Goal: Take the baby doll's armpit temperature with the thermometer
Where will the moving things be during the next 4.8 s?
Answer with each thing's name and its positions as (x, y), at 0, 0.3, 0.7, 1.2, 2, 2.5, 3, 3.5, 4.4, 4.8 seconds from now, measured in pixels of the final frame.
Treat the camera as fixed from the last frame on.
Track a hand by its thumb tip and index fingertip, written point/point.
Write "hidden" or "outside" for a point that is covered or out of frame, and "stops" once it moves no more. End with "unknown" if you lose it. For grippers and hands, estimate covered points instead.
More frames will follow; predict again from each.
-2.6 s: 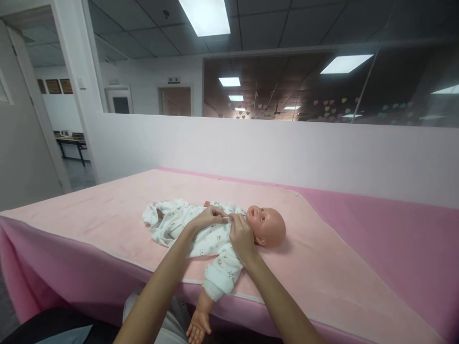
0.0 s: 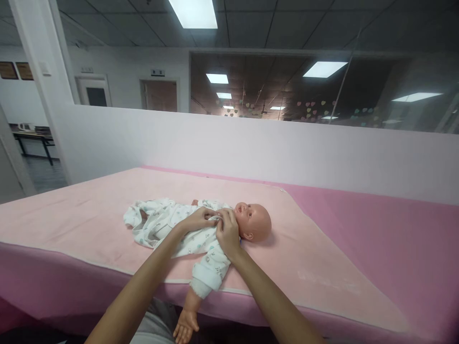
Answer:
left hand: (217, 221)/(219, 224) (217, 220)/(221, 219) (218, 219)/(220, 217) (217, 220)/(219, 217) (217, 217)/(217, 219) (216, 213)/(219, 213) (216, 214)/(219, 214) (216, 214)/(219, 215) (217, 216)/(218, 218) (199, 202)/(203, 203)
right hand: (223, 219)/(215, 212) (222, 217)/(216, 209) (221, 217)/(218, 209) (221, 216)/(215, 215) (223, 220)/(215, 213) (222, 221)/(214, 212) (222, 219)/(214, 212) (221, 219)/(213, 212) (221, 221)/(212, 214) (208, 221)/(204, 220)

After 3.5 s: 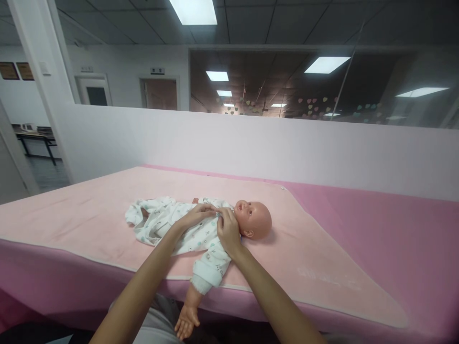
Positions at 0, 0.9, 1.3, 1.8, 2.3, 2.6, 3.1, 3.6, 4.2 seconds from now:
left hand: (216, 212)/(219, 213) (217, 214)/(219, 216) (199, 200)/(203, 202) (203, 218)/(204, 220) (202, 224)/(202, 222) stops
right hand: (221, 217)/(214, 210) (221, 219)/(213, 212) (208, 219)/(205, 218) (207, 220)/(207, 221) stops

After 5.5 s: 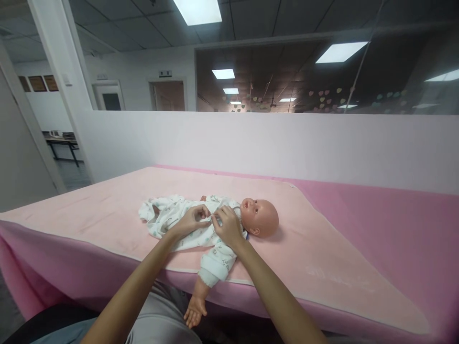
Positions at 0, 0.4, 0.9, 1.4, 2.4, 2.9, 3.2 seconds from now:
left hand: (210, 222)/(208, 217) (208, 222)/(207, 217) (209, 220)/(208, 217) (209, 216)/(210, 217) (193, 230)/(199, 219) (192, 226)/(197, 218) (193, 226)/(197, 222)
right hand: (215, 216)/(214, 218) (214, 215)/(213, 218) (214, 216)/(213, 218) (215, 220)/(212, 216) (198, 221)/(198, 221) stops

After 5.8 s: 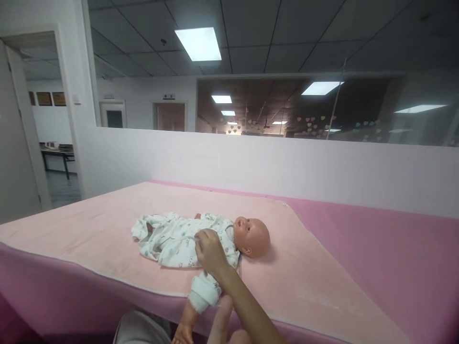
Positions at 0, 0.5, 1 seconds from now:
thermometer with blue end: hidden (241, 263) (252, 263)
right hand: (200, 241)/(196, 239) (242, 280)/(240, 277) (266, 240)/(264, 252)

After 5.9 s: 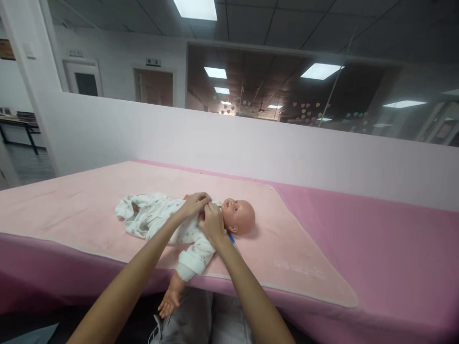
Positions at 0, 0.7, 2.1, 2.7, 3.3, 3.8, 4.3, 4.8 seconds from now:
left hand: (211, 199)/(212, 203) (207, 211)/(208, 215) (199, 213)/(201, 216) (190, 213)/(191, 215) (189, 209)/(189, 212) (190, 209)/(194, 209) (192, 214)/(195, 213) (192, 216)/(191, 215)

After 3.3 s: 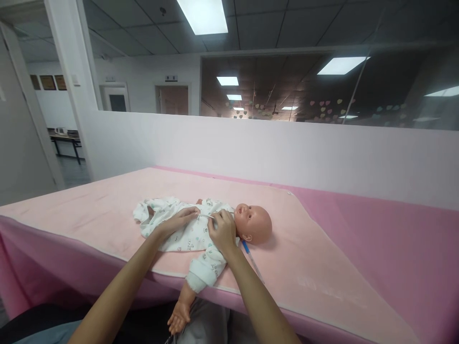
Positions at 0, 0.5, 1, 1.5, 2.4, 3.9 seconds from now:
left hand: (200, 214)/(199, 217) (201, 214)/(205, 214) (202, 219)/(206, 218) (202, 221)/(202, 220) (189, 224)/(192, 219) (186, 221)/(186, 221)

